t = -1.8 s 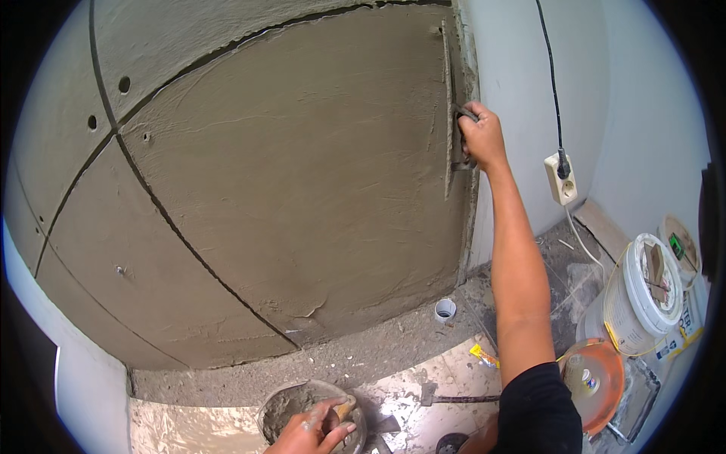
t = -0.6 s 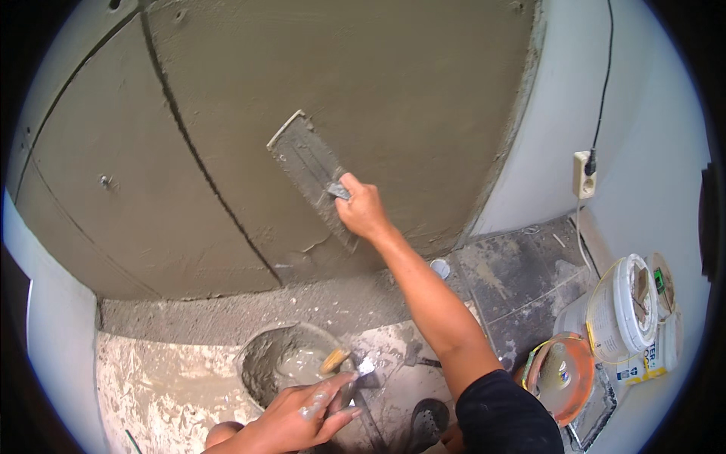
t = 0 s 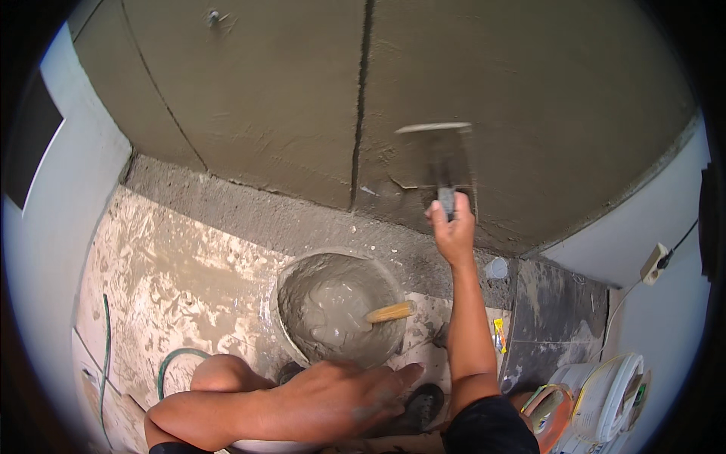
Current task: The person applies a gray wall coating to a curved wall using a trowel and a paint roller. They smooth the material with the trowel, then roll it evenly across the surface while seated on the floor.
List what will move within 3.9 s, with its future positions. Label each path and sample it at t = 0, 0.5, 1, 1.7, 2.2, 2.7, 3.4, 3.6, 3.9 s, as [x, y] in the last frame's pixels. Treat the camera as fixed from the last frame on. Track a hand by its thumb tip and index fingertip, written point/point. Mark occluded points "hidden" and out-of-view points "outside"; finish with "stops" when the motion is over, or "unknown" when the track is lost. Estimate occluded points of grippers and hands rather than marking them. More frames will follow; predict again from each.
rectangular plastering trowel: [438, 173] [443, 178] [411, 167] [468, 186] [426, 168] [422, 197] [462, 99] [535, 125] [572, 190]
left hand: [390, 415]/[416, 369] [390, 406]/[411, 391] [388, 411]/[409, 383] [378, 404]/[394, 373] [389, 412]/[402, 374] [389, 404]/[403, 372] [392, 392]/[420, 356] [371, 390]/[394, 352] [368, 394]/[387, 352]
right hand: [438, 200]/[441, 202] [439, 184]/[450, 190] [395, 187]/[395, 187] [460, 210]/[466, 212] [423, 182]/[436, 185] [420, 209]/[434, 207] [446, 122]/[455, 130] [519, 141]/[515, 146] [560, 190]/[556, 196]

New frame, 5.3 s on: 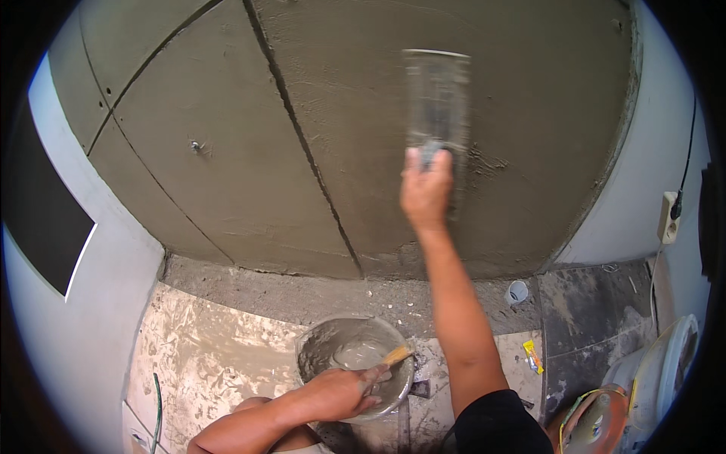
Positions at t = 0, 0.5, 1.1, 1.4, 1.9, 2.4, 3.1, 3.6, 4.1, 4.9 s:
rectangular plastering trowel: [437, 127] [441, 184] [523, 206] [544, 212] [531, 174] [565, 196] [513, 202] [561, 205] [526, 224] [373, 239]
left hand: [377, 399]/[385, 366] [383, 398]/[386, 364] [388, 396]/[392, 362] [385, 398]/[389, 362] [401, 400]/[401, 367] [387, 398]/[391, 362] [386, 398]/[391, 364] [388, 393]/[393, 360] [383, 401]/[388, 368] [363, 409]/[372, 374]
right hand: [413, 150]/[423, 157] [423, 208]/[433, 209] [503, 223]/[504, 226] [528, 221]/[527, 229] [524, 190]/[523, 197] [564, 213]/[565, 206] [516, 230]/[521, 222] [553, 223]/[557, 216] [522, 244]/[524, 238] [386, 260]/[396, 254]

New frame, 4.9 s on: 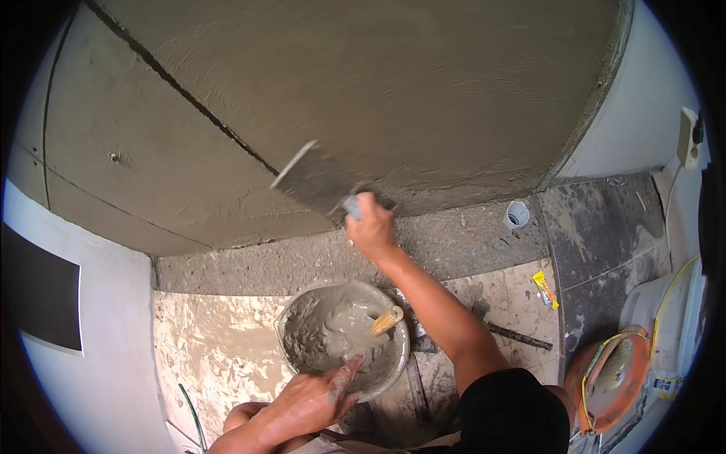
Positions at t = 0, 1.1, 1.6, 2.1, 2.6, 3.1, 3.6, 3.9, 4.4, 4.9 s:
rectangular plastering trowel: [329, 187] [547, 129] [317, 290] [323, 307] stops
paint roller: [610, 370] [610, 370] [610, 370] [610, 370] [610, 370] [612, 373] [635, 379] [641, 376] [652, 372] [663, 367]
left hand: [354, 397]/[356, 356] [381, 386]/[389, 350] [399, 438]/[420, 405] [385, 451]/[382, 444] outside/[463, 453] [571, 450]/outside [608, 448]/[600, 442] unknown
right hand: [350, 209]/[360, 198] [524, 156]/[533, 160] [328, 295]/[327, 279] [395, 297]/[397, 287] [591, 416]/[587, 420] [595, 388]/[584, 387] [621, 379]/[612, 382] [622, 379]/[614, 386] [634, 421]/[629, 432] unknown

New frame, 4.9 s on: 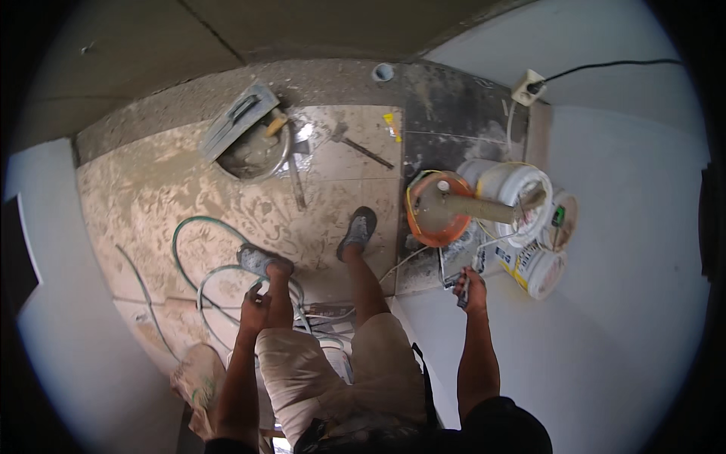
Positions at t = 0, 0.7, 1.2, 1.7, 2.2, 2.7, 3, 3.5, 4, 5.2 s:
paint roller: [479, 216] [405, 116] [379, 80] [267, 79] [130, 141] [222, 59] outside [131, 5] [128, 44] hidden
left hand: [270, 296]/[259, 285] [210, 327]/[207, 322] [206, 302]/[205, 287] [159, 307]/[161, 293] [118, 289]/[120, 278] unknown
right hand: [468, 267]/[465, 274] [380, 198]/[364, 210] [328, 161]/[301, 177] [219, 221]/[177, 213] [129, 231]/[109, 241] [165, 163]/[169, 165] [161, 106]/[169, 104] [102, 124]/[109, 123] [113, 111]/[120, 116] [68, 104]/[78, 99]

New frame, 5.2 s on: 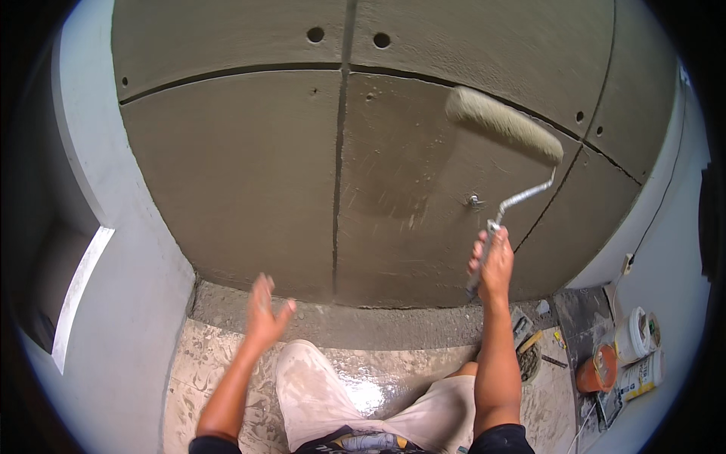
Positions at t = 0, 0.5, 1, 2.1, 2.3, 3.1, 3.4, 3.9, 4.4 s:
paint roller: [506, 134] [514, 250] [490, 267] [577, 130] [586, 156] [394, 109] [378, 117] [506, 149] [569, 171]
left hand: [295, 304]/[268, 277] [301, 35]/[267, 12] [292, 28]/[257, 15] [292, 34]/[265, 16] [293, 37]/[268, 16] [313, 33]/[289, 12] [309, 33]/[289, 11] [290, 31]/[276, 8] [273, 31]/[264, 10]
right hand: [504, 232]/[485, 240] [513, 306]/[498, 317] [497, 312]/[487, 323] [587, 200]/[572, 216] [607, 226]/[599, 242] [485, 135]/[505, 146] [466, 132]/[487, 141] [568, 180]/[582, 189] [614, 203]/[623, 212]

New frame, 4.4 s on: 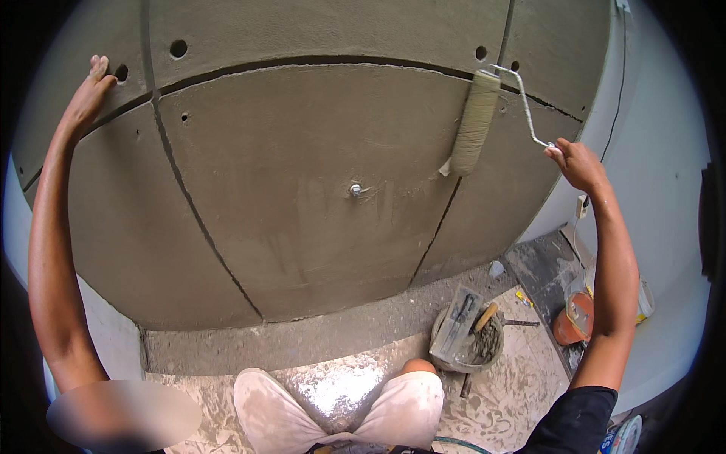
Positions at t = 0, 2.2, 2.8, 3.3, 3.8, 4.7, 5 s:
paint roller: [479, 123] [305, 285] [298, 213] [290, 278] [283, 269] [284, 148] [332, 279]
left hand: [108, 78]/[102, 58] [113, 68]/[107, 64] [124, 71]/[116, 70] [131, 64]/[129, 61] [135, 61]/[134, 60] [134, 65]/[119, 53] [117, 68]/[114, 64]
right hand: [548, 149]/[563, 157] [334, 335]/[338, 347] [319, 290]/[315, 304] [312, 341]/[309, 353] [294, 328]/[298, 337] [292, 257]/[287, 271] [353, 333]/[351, 344]

